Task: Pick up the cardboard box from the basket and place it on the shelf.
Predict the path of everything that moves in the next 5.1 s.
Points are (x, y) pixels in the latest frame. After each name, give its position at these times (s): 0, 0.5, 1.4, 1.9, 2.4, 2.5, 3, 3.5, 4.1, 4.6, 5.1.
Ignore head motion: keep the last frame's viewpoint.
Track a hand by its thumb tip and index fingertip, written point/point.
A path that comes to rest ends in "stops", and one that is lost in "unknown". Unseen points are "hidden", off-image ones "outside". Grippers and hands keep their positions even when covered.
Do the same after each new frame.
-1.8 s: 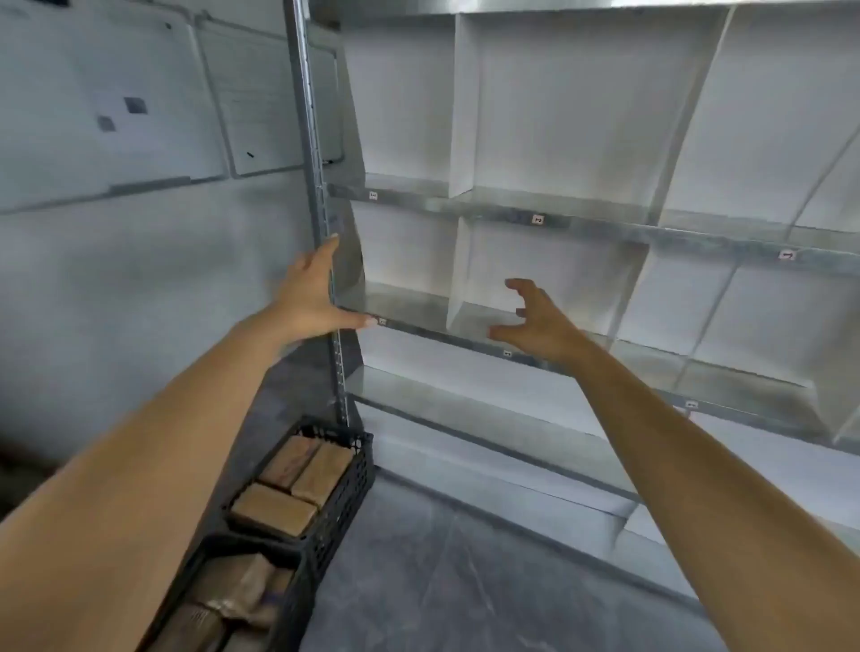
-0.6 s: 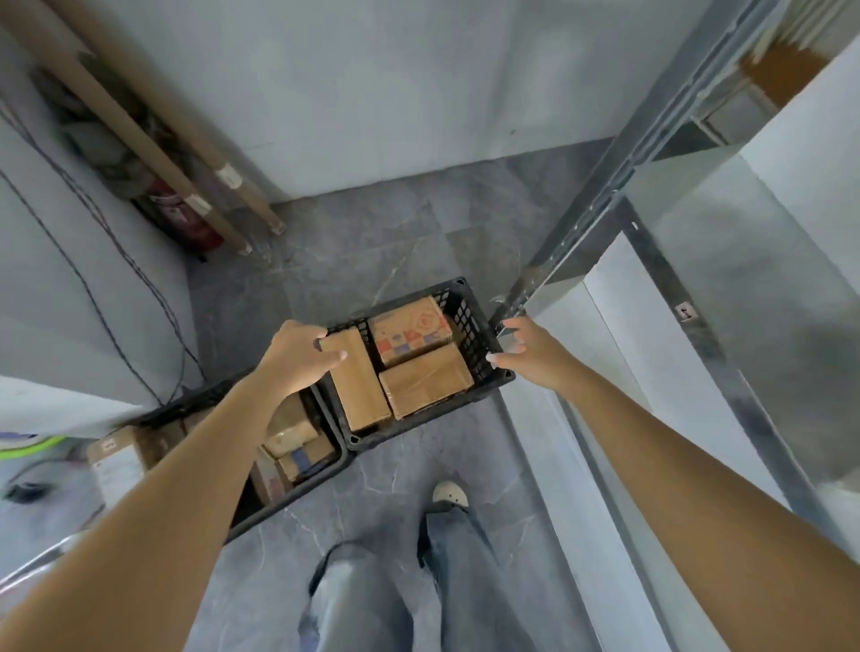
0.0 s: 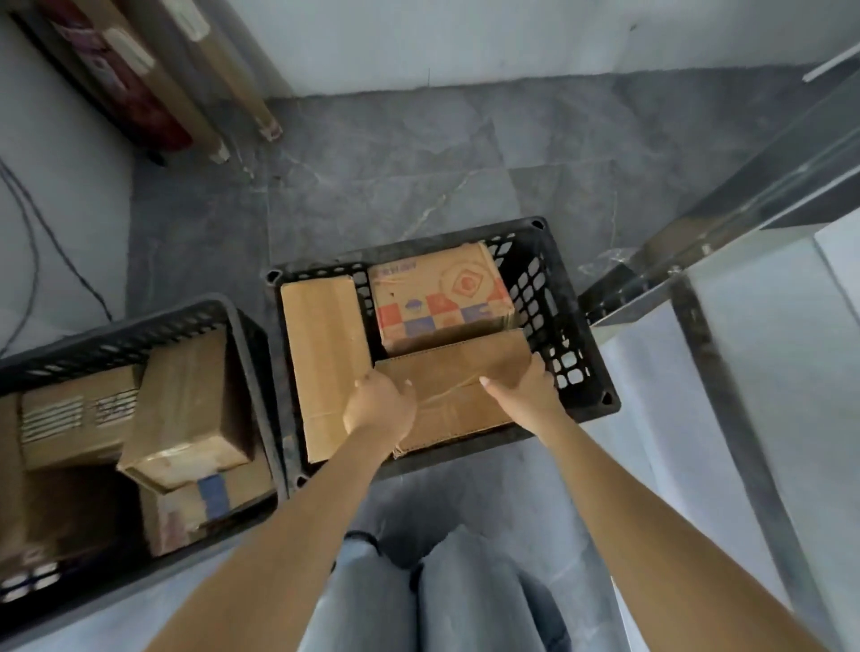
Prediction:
printed cardboard box marked 7786: (454, 387) (554, 137) hidden hidden hidden hidden hidden hidden hidden hidden hidden
left hand: (401, 383)/(375, 386) (384, 17)/(316, 115) unknown
right hand: (478, 377)/(532, 358) outside/(750, 146) unknown

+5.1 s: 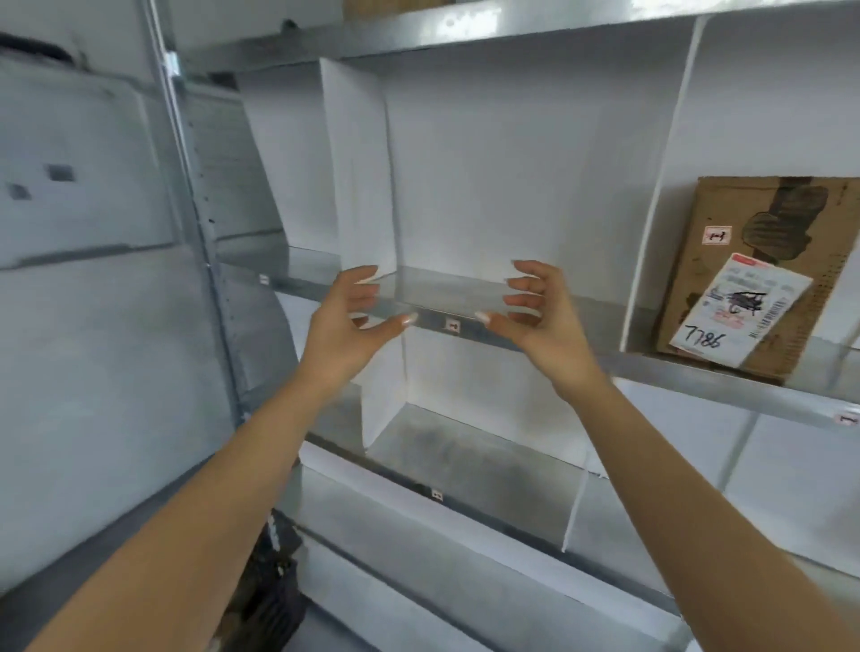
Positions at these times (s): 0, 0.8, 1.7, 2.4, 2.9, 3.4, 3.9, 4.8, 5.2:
"The Delicious Moment" cardboard box: (171, 572) (171, 572) (189, 598) (128, 480) (52, 379) (55, 334) (122, 349) (203, 200) (238, 213)
left hand: (412, 317)/(383, 272) (38, 469)/(21, 472) (161, 604)/(150, 617) (87, 507)/(79, 513) (1, 401)/(9, 414) (34, 357)/(30, 371) (119, 375)/(93, 355) (204, 243)/(195, 237) (235, 245)/(235, 227)
right hand: (479, 320)/(512, 270) (141, 427)/(148, 412) (193, 576)/(218, 554) (149, 458)/(171, 456) (96, 373)/(122, 385) (120, 337)/(137, 321) (199, 340)/(198, 309) (229, 254)/(265, 198) (248, 259)/(285, 223)

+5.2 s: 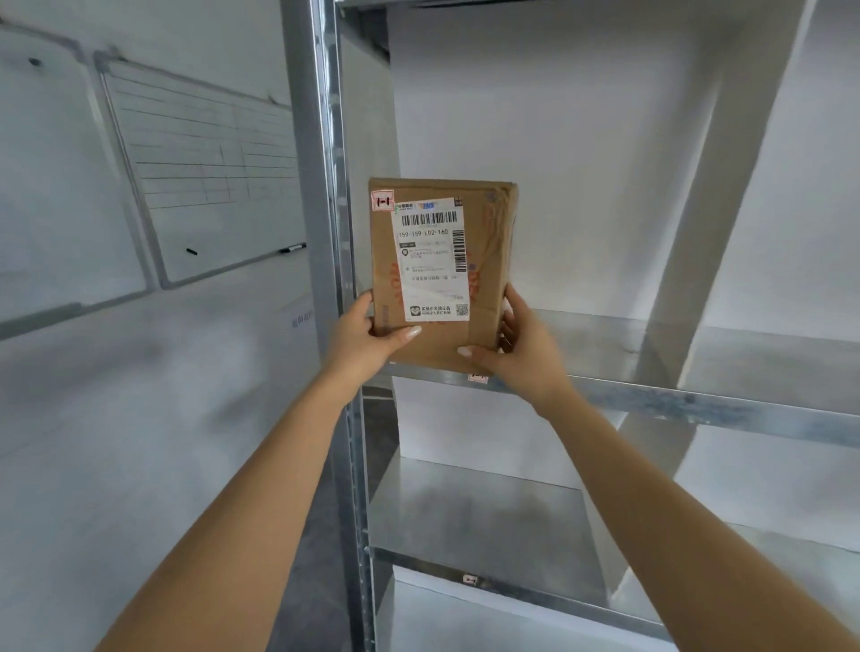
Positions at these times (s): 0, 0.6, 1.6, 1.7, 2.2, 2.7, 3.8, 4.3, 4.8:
left hand: (420, 330)/(396, 293) (427, 314)/(406, 289) outside/(282, 602) outside outside outside outside outside outside
right hand: (455, 354)/(498, 281) (462, 339)/(499, 286) (454, 595)/(450, 475) outside/(400, 543) outside outside outside outside (134, 635)/outside

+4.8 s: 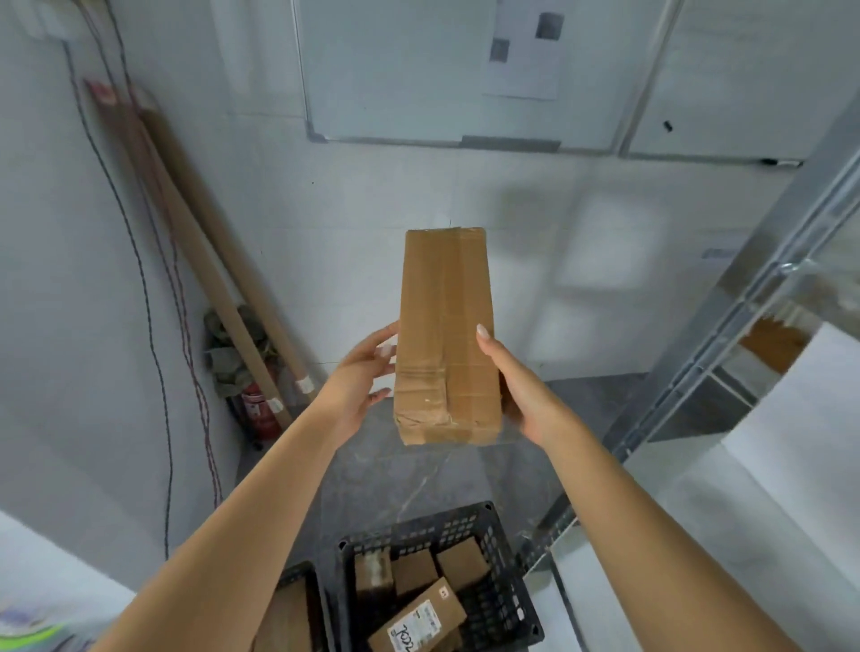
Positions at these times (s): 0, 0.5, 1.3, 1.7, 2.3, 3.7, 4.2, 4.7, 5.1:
long plain cardboard box marked 1-2: (446, 336) (480, 308) (655, 307) hidden hidden hidden hidden hidden hidden
left hand: (397, 348)/(403, 325) (461, 329)/(465, 322) (610, 359)/(614, 303) outside unknown
right hand: (479, 327)/(459, 350) (516, 308)/(538, 303) (717, 364)/(727, 321) unknown

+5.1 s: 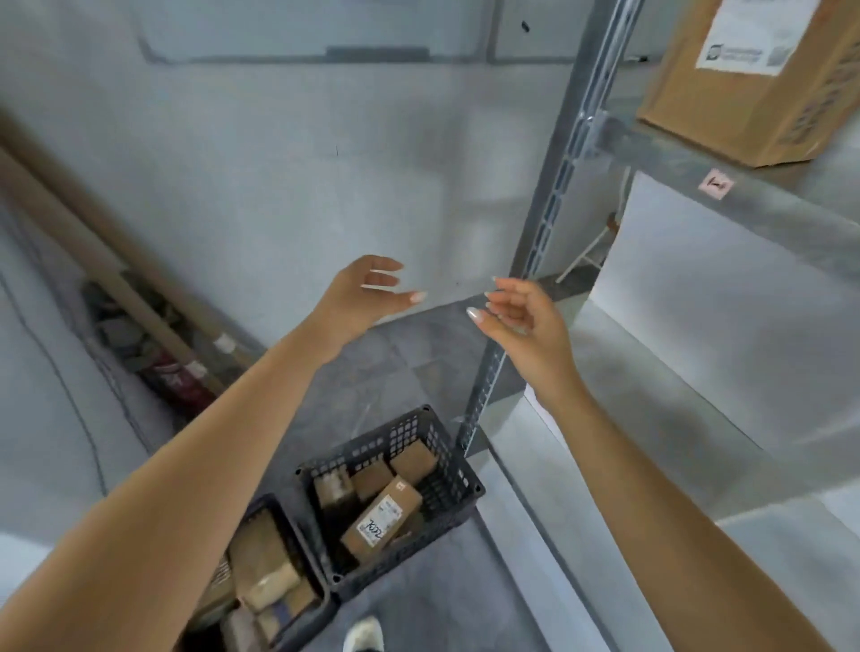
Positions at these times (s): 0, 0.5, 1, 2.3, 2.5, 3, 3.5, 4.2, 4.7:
narrow cardboard box marked 7022: (380, 519) (380, 519) (383, 505) (392, 365) (401, 325) (525, 288) (832, 359) hidden hidden
left hand: (424, 298)/(405, 270) (371, 378)/(356, 371) (379, 468)/(375, 466) (377, 357)/(368, 338) (387, 324)/(369, 288) (503, 299)/(500, 250) (756, 444)/(800, 264) unknown
right hand: (467, 315)/(487, 285) (393, 385)/(403, 373) (405, 489)/(412, 487) (393, 354)/(403, 325) (408, 331)/(418, 301) (544, 335)/(596, 256) (826, 536)/outside unknown

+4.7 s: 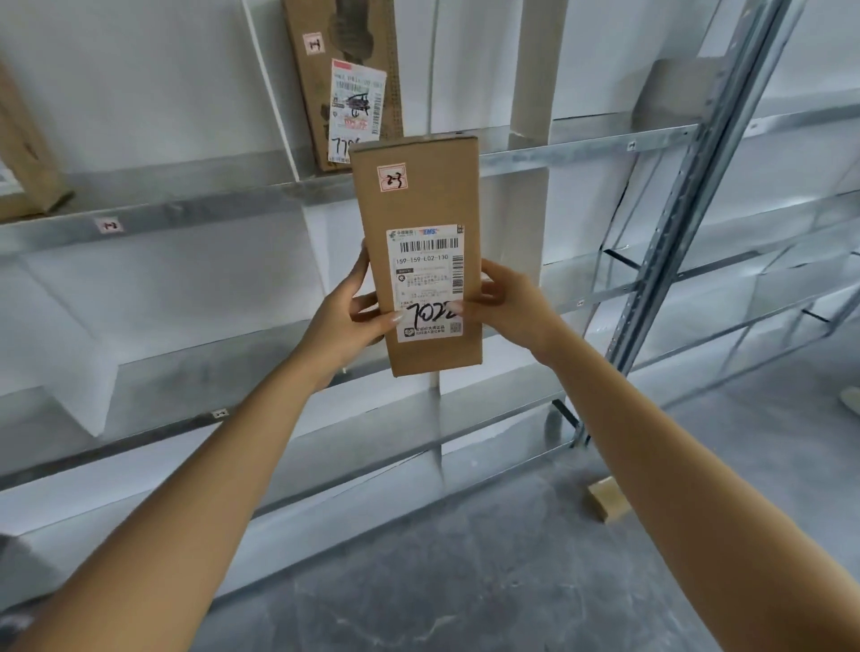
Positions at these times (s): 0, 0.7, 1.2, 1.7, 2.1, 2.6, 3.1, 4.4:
narrow cardboard box marked 7022: (423, 255) (401, 301) (384, 304) (382, 306) (382, 306) (382, 306) hidden hidden
left hand: (401, 317)/(366, 244) (382, 327)/(362, 286) (375, 332)/(357, 301) (387, 327)/(341, 293) (335, 328)/(304, 298) outside outside outside
right hand: (451, 312)/(455, 262) (414, 327)/(416, 298) (401, 324)/(405, 302) (405, 317)/(431, 285) (374, 277)/(388, 244) (1, 450)/(23, 364) outside outside

